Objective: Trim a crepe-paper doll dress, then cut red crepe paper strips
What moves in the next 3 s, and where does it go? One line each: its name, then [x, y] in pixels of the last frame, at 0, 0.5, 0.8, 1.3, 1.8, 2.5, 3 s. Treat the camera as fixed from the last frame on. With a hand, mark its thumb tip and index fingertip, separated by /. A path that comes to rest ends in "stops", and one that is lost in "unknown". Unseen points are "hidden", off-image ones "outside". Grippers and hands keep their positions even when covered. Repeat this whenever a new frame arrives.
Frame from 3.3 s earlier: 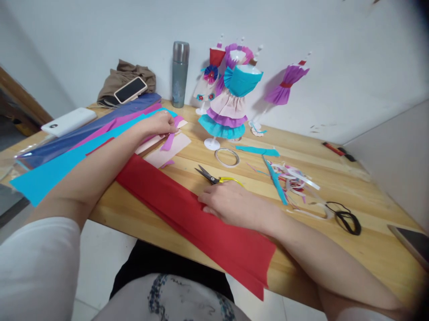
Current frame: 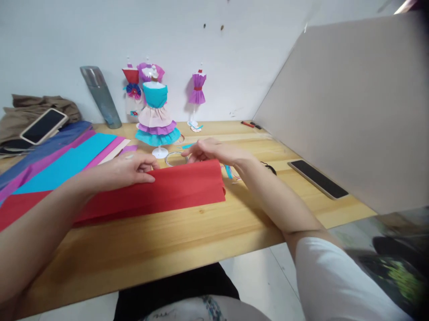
red crepe paper sheet: [131, 194] [136, 189] [127, 187] [126, 192] [125, 190] [130, 183] [131, 179]
left hand: [155, 178]/[152, 176] [126, 187]/[125, 182] [108, 176]/[107, 174] [88, 157]/[93, 156] [128, 194]/[127, 187] [126, 161]/[124, 162] [125, 154]/[130, 152]
right hand: [190, 144]/[182, 160] [193, 163]/[192, 158] [192, 172]/[194, 165] [185, 182]/[186, 182] [187, 195]/[189, 195] [187, 157]/[183, 153] [184, 164]/[182, 170]

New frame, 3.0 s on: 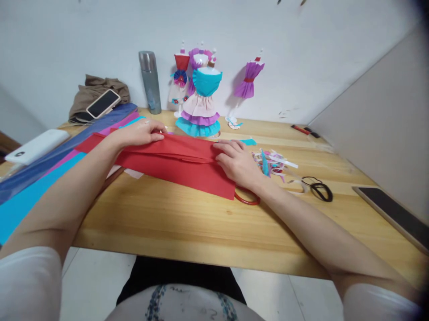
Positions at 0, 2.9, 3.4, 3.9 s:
red crepe paper sheet: [168, 160] [159, 154] [159, 152] [156, 154]
red and yellow handled scissors: [245, 196] [245, 196] [247, 187] [316, 170]
left hand: [163, 136]/[166, 136] [156, 137]/[145, 141] [157, 136]/[150, 141] [157, 134]/[148, 139]
right hand: [217, 158]/[213, 163] [246, 140]/[248, 144] [253, 188]/[236, 177] [278, 171]/[282, 163]

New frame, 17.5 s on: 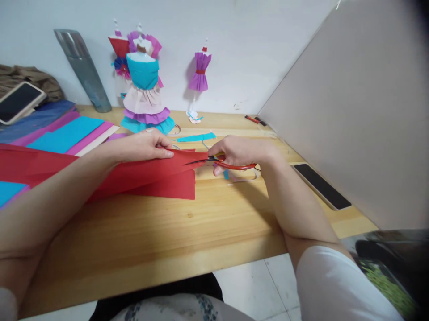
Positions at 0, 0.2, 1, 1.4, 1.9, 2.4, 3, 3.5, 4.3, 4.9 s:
red and yellow handled scissors: [219, 160] [218, 161] [214, 162] [211, 162] [210, 160] [207, 162] [205, 162] [202, 162] [203, 163] [197, 164]
left hand: [173, 155]/[164, 160] [172, 156]/[164, 160] [171, 154]/[161, 158] [171, 156]/[161, 159] [162, 159]/[154, 159] [159, 158]/[155, 159] [158, 155]/[157, 157] [159, 155]/[157, 158] [152, 158]/[151, 160] [154, 160]/[153, 160]
right hand: [210, 170]/[212, 168] [211, 168]/[214, 167] [206, 171]/[210, 165] [204, 173]/[208, 167] [205, 171]/[212, 167] [199, 174]/[206, 168] [198, 175]/[198, 170] [196, 175]/[201, 169] [196, 176]/[191, 168] unknown

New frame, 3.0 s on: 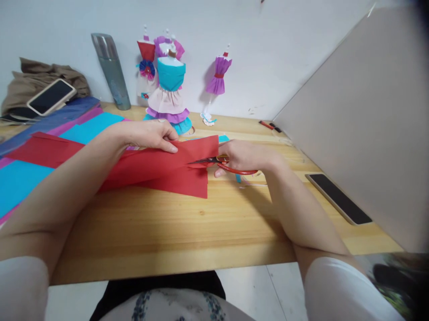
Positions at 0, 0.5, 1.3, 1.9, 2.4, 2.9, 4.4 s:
red and yellow handled scissors: [220, 162] [216, 162] [217, 163] [212, 164] [208, 164] [208, 164] [202, 162]
left hand: [177, 152]/[174, 154] [177, 151]/[173, 155] [170, 154]/[168, 156] [172, 156]/[169, 156] [173, 158]/[174, 159] [173, 158]/[172, 160] [161, 160]/[159, 161]

